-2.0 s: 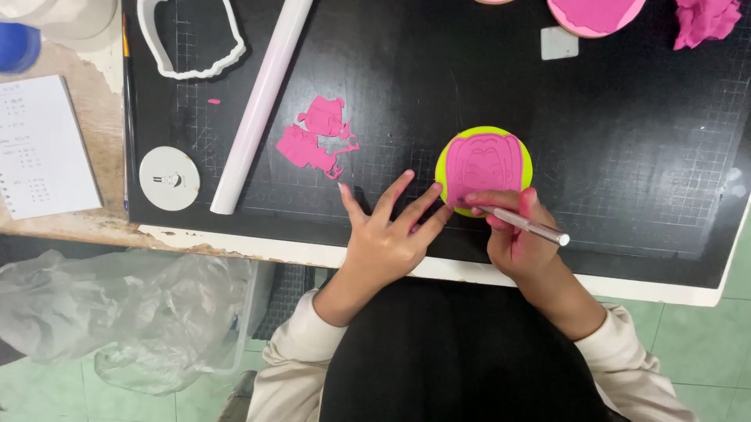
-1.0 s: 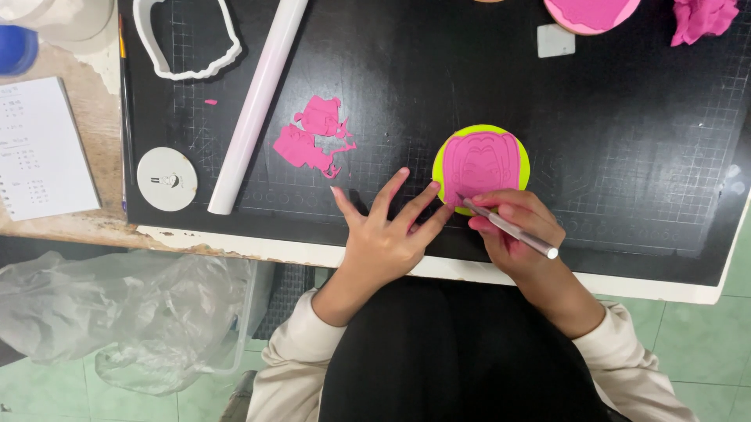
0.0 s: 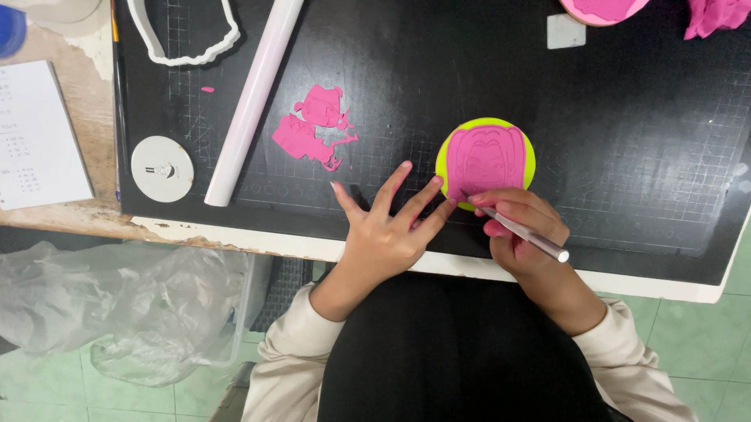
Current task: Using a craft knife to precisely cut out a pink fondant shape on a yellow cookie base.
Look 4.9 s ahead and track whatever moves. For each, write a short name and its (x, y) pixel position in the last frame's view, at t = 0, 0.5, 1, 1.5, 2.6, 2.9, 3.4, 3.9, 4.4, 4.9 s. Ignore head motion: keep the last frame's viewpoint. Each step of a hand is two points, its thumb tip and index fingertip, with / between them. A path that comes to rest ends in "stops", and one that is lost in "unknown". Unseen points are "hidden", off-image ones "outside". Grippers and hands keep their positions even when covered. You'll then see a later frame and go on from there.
silver craft knife: (523, 232) (522, 237) (524, 239) (530, 228) (521, 247) (512, 262) (499, 286) (509, 294) (521, 283) (527, 278)
left hand: (426, 212)/(452, 204) (431, 211)/(451, 204) (434, 210)/(449, 205) (434, 220)/(452, 210) (447, 217)/(456, 211) (444, 222)/(457, 212) (438, 223)/(458, 206) (449, 219)/(459, 200) stops
right hand: (477, 231)/(490, 204) (476, 238)/(489, 211) (479, 244)/(490, 216) (505, 233)/(482, 207) (490, 240)/(499, 218) (485, 255)/(499, 245) (490, 273)/(477, 243) (495, 283)/(481, 247) (512, 275)/(485, 247) (530, 267)/(490, 244)

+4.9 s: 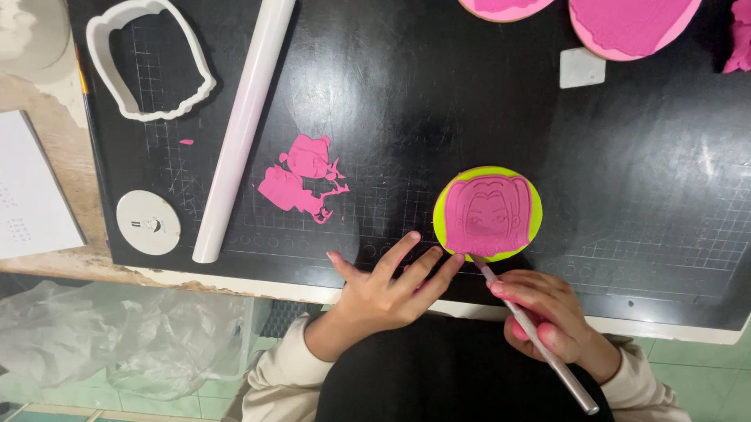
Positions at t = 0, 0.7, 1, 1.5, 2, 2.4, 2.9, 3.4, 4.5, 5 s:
silver craft knife: (534, 334) (551, 314) (553, 310) (547, 321) (546, 318) (534, 320) (513, 331) (517, 342) (545, 318) (562, 296)
left hand: (451, 269)/(460, 254) (436, 273)/(466, 258) (435, 272)/(467, 259) (443, 278)/(465, 259) (439, 277)/(460, 262) (433, 284)/(464, 265) (432, 287)/(465, 269) (439, 276)/(467, 261) (447, 271)/(466, 260) (420, 268)/(464, 255)
right hand: (538, 325)/(496, 289) (508, 296)/(583, 295) (510, 294)/(581, 278) (522, 320)/(564, 298) (528, 317)/(565, 288) (513, 312)/(532, 301) (489, 312)/(492, 285) (499, 324)/(497, 292) (518, 302)/(509, 285) (521, 283)/(590, 251)

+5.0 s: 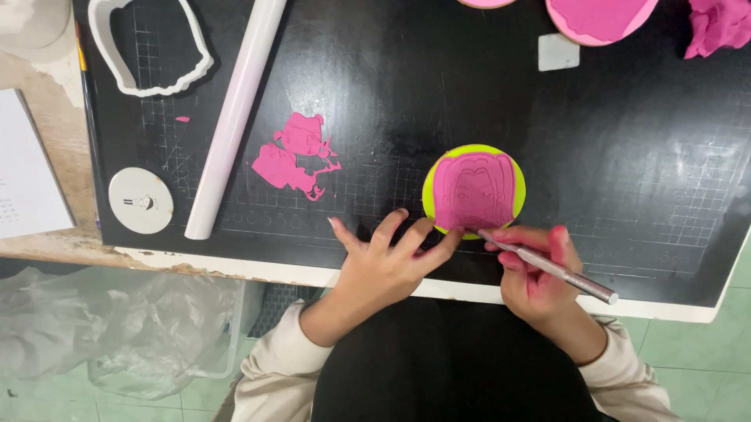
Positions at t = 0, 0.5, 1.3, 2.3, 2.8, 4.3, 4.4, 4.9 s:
silver craft knife: (547, 266) (540, 272) (545, 251) (541, 239) (541, 235) (535, 253) (535, 253) (536, 247)
left hand: (412, 243)/(454, 231) (412, 244)/(458, 227) (411, 246)/(456, 232) (415, 247)/(457, 232) (428, 244)/(464, 228) (429, 246)/(450, 227) (430, 246)/(451, 227) (423, 246)/(452, 228)
right hand: (508, 258)/(570, 221) (502, 265)/(561, 235) (502, 244)/(518, 226) (510, 244)/(564, 203) (508, 242)/(564, 203) (491, 245)/(544, 238) (489, 243)/(547, 237) (496, 243)/(547, 236)

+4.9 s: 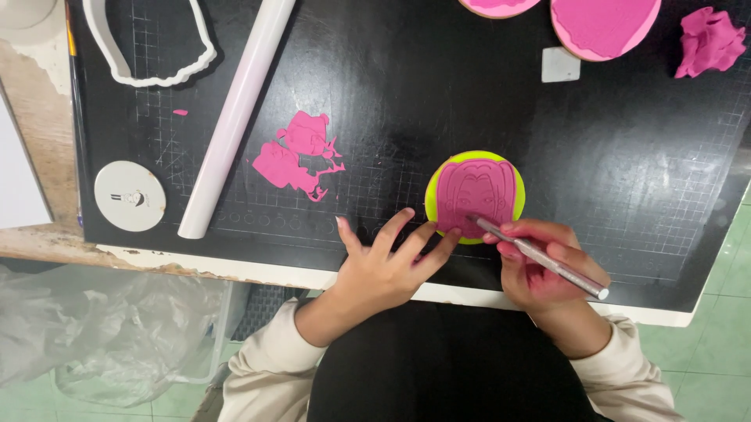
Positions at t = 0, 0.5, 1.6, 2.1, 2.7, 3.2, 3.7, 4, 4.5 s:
silver craft knife: (539, 256) (541, 236) (534, 240) (529, 244) (528, 244) (530, 240) (531, 234) (532, 233) (535, 229)
right hand: (499, 251)/(550, 246) (509, 243)/(553, 215) (502, 244)/(550, 221) (490, 242)/(541, 232) (488, 241)/(539, 233) (489, 233)/(542, 229) (491, 230)/(547, 228) (495, 230)/(547, 227) (494, 220)/(550, 222)

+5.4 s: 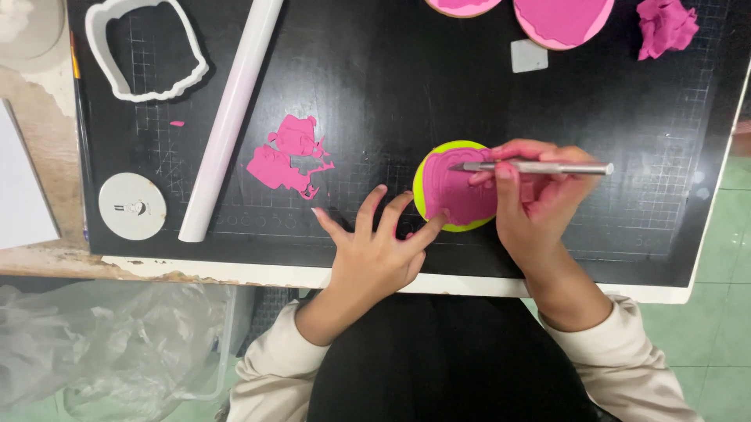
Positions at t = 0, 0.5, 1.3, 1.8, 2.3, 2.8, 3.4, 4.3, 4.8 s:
silver craft knife: (534, 168) (544, 160) (529, 178) (533, 181) (533, 180) (529, 187) (531, 188) (532, 195) (538, 185)
left hand: (408, 237)/(439, 219) (408, 240)/(433, 203) (455, 240)/(446, 148) (451, 241)/(438, 149) stops
right hand: (496, 169)/(540, 164) (502, 160)/(550, 148) (493, 179)/(506, 161) (496, 177)/(516, 158) (495, 177)/(512, 156) (491, 184)/(512, 148) (492, 182)/(510, 155) (495, 186)/(500, 171) (497, 182)/(584, 127)

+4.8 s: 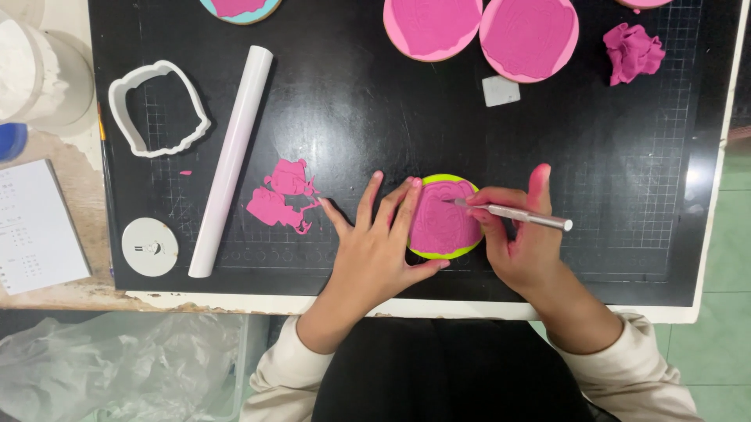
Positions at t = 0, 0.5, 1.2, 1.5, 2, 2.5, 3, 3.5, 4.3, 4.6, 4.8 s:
silver craft knife: (512, 213) (516, 215) (509, 232) (509, 233) (512, 234) (509, 238) (509, 243) (511, 246) (515, 250) stops
right hand: (476, 211)/(547, 160) (478, 210)/(549, 161) (470, 225)/(493, 205) (474, 230)/(487, 211) (479, 232)/(489, 218) (478, 236)/(491, 225) (478, 240)/(492, 228) (478, 244)/(493, 231) (485, 250)/(500, 235) stops

